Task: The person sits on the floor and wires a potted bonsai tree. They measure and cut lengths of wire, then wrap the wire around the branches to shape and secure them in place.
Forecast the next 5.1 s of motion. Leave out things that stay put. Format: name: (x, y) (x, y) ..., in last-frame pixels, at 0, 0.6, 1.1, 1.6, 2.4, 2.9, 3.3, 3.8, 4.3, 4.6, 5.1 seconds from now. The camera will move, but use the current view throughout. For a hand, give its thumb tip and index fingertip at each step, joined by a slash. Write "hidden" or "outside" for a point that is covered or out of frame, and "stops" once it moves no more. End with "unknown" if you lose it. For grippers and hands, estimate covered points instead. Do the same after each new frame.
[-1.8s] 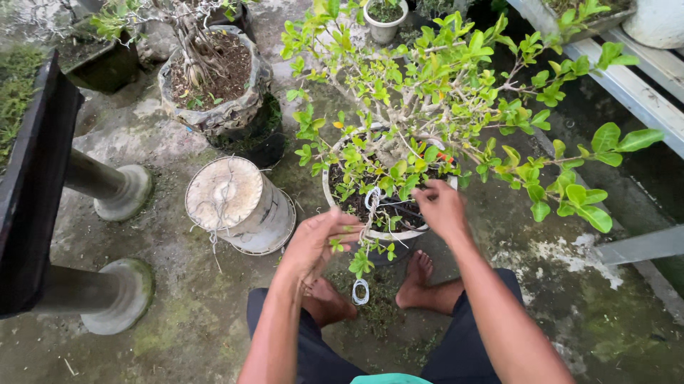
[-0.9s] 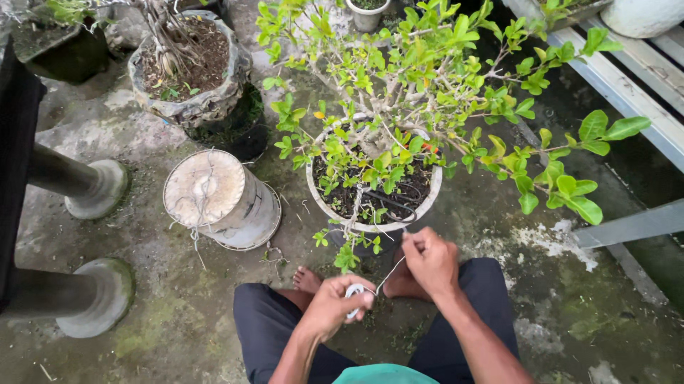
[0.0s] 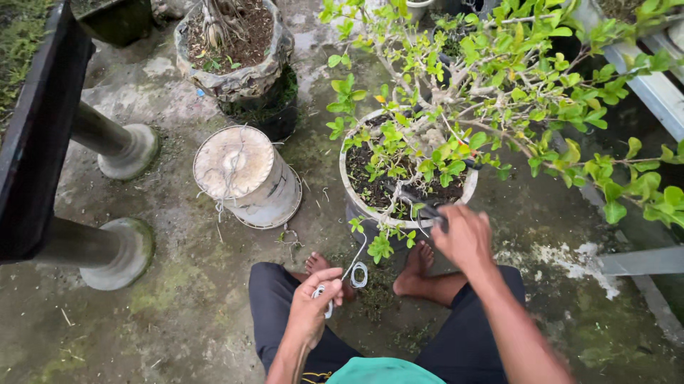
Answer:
small coil of silver wire: (323, 299) (337, 292) (337, 294) (332, 303) (349, 302) (359, 302) (378, 243) (399, 177) stops
black metal bonsai scissors: (425, 210) (422, 312) (414, 307) (420, 317) (426, 331) (425, 324) (445, 224) (442, 213) (437, 196) stops
short piece of silver wire: hidden hidden hidden hidden hidden (381, 265) (368, 261) (347, 255) (319, 247) (389, 315) (415, 292)
left hand: (340, 284)/(341, 272) (356, 278)/(356, 271) (361, 284)/(361, 278) (347, 283)/(355, 282) (394, 309)/(393, 303) (371, 275)/(376, 272) (372, 194)/(375, 195) (374, 169)/(376, 168) (322, 279)/(334, 275) (398, 355)/(414, 351) (409, 327)/(423, 330)
right hand: (437, 225)/(439, 214) (413, 326)/(421, 321) (403, 322)/(417, 322) (409, 330)/(440, 332) (424, 345)/(443, 338) (421, 333)/(448, 335) (448, 240)/(456, 238) (433, 204)/(436, 198) (412, 270)/(403, 250) (398, 313)/(385, 300) (415, 285)/(419, 285)

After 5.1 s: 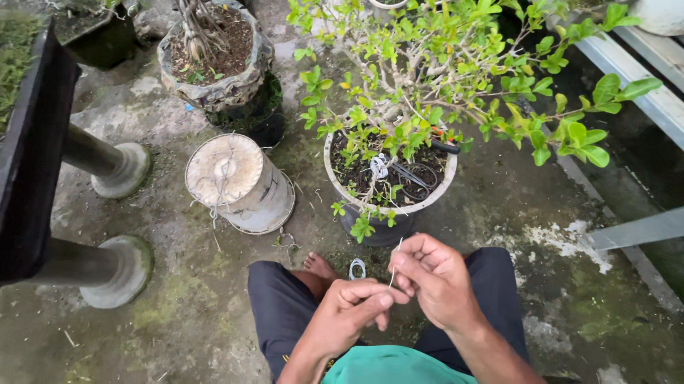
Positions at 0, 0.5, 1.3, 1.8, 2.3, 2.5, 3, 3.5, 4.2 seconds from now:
short piece of silver wire: (395, 265) (391, 292) (355, 201) (357, 200) (366, 197) stops
left hand: (392, 296)/(406, 299) (389, 303)/(405, 315) (345, 224)/(345, 232) (334, 210)/(332, 215) (342, 202)/(330, 206) (354, 205)/(342, 205) (364, 213)/(367, 210) stops
right hand: (395, 258)/(399, 258) (390, 280)/(399, 277) (388, 187)/(382, 173) (379, 199)/(378, 202) (388, 194)/(385, 196) (395, 192)/(393, 195) (385, 185)/(382, 175) (388, 190)/(385, 183) (383, 189)/(379, 181)

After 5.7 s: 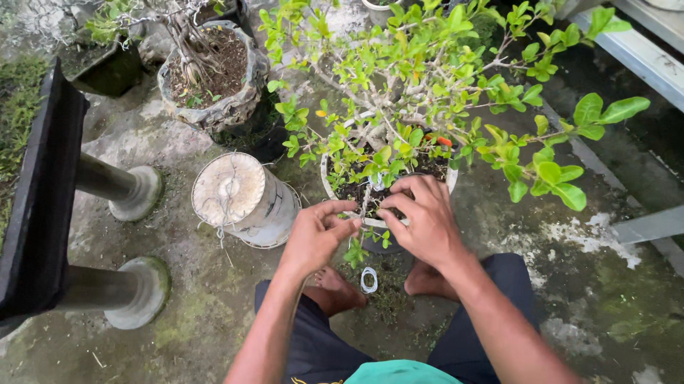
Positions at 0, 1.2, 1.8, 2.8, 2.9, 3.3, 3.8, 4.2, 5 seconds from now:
left hand: (361, 228)/(359, 210) (359, 219)/(361, 204) (360, 219)/(361, 203) (348, 213)/(358, 207) (349, 213)/(360, 208) (347, 205)/(356, 204) (356, 207)/(357, 208) (356, 209)/(356, 209) (367, 218)/(362, 213)
right hand: (382, 213)/(385, 207) (375, 211)/(384, 182) (374, 206)/(380, 180) (371, 210)/(383, 181) (370, 210)/(383, 181) (370, 211)/(382, 182) (371, 207)/(379, 182) (374, 205)/(378, 182) (377, 215)/(384, 181)

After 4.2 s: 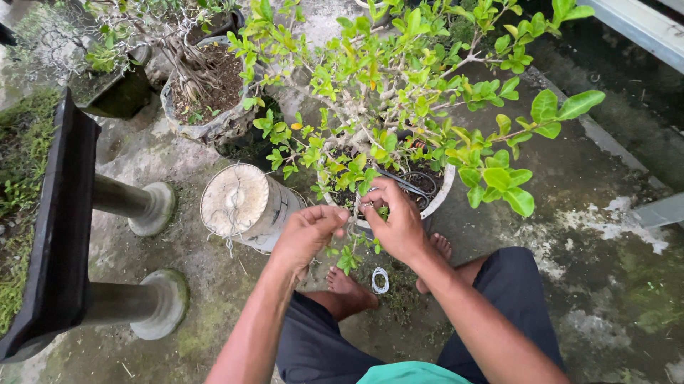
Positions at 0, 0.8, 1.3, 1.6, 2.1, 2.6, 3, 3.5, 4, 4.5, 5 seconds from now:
left hand: (348, 216)/(348, 215) (359, 224)/(355, 218) (359, 218)/(353, 216) (356, 215)/(353, 216) (357, 213)/(352, 216) (361, 215)/(356, 217) (361, 218)/(356, 218) (359, 218)/(356, 217) (350, 222)/(353, 220) (354, 211)/(347, 213) (367, 225)/(354, 209)
right hand: (367, 209)/(369, 187) (370, 220)/(374, 185) (369, 224)/(380, 189) (370, 221)/(374, 214) (373, 216)/(369, 212) (366, 212)/(364, 208) (365, 206)/(368, 199) (366, 201)/(374, 193) (365, 202)/(375, 188) (364, 200)/(379, 186) (364, 204)/(377, 192)

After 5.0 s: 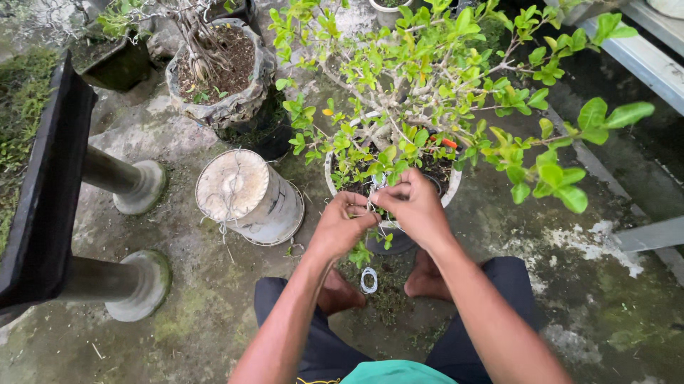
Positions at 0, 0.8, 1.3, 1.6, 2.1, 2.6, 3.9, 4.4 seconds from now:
short piece of silver wire: (374, 213) (376, 211) (368, 219) (365, 218) (364, 214) (362, 219) (358, 217) (356, 216)
left hand: (377, 219)/(363, 202) (378, 197)/(371, 203) (369, 200)/(369, 204) (370, 198)/(369, 203) (363, 196)/(365, 204) (353, 214)/(360, 214) (354, 206)/(357, 209) (347, 202)/(349, 206)
right hand: (375, 198)/(388, 188) (383, 227)/(383, 232) (383, 228)/(377, 226) (376, 221)/(380, 219) (363, 218)/(375, 200) (364, 216)/(368, 201) (362, 212)/(373, 203) (359, 213)/(369, 205)

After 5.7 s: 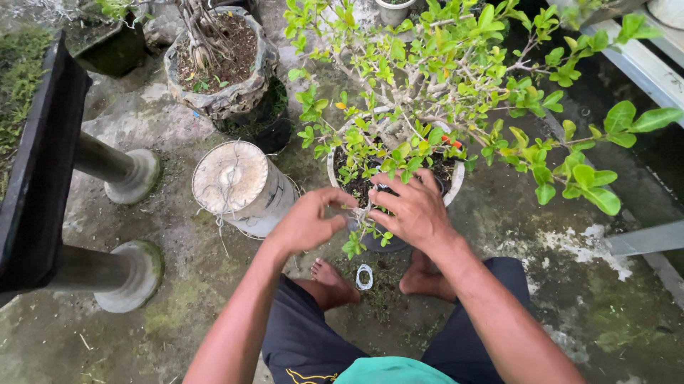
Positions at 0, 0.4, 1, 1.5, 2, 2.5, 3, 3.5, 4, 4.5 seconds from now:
left hand: (350, 218)/(356, 208) (357, 216)/(350, 213) (353, 209)/(350, 197) (347, 205)/(343, 207) (353, 211)/(351, 209) (348, 213)/(348, 210) (355, 206)/(357, 206) (352, 201)/(354, 201) (353, 207)/(352, 208) (351, 208)/(351, 207)
right hand: (369, 210)/(374, 200) (370, 211)/(375, 201) (370, 210)/(376, 201) (368, 209)/(375, 201) (369, 211)/(375, 203) (366, 210)/(366, 209) (360, 208)/(365, 215) (357, 206)/(361, 211) (361, 208)/(362, 209) (392, 205)/(395, 201)

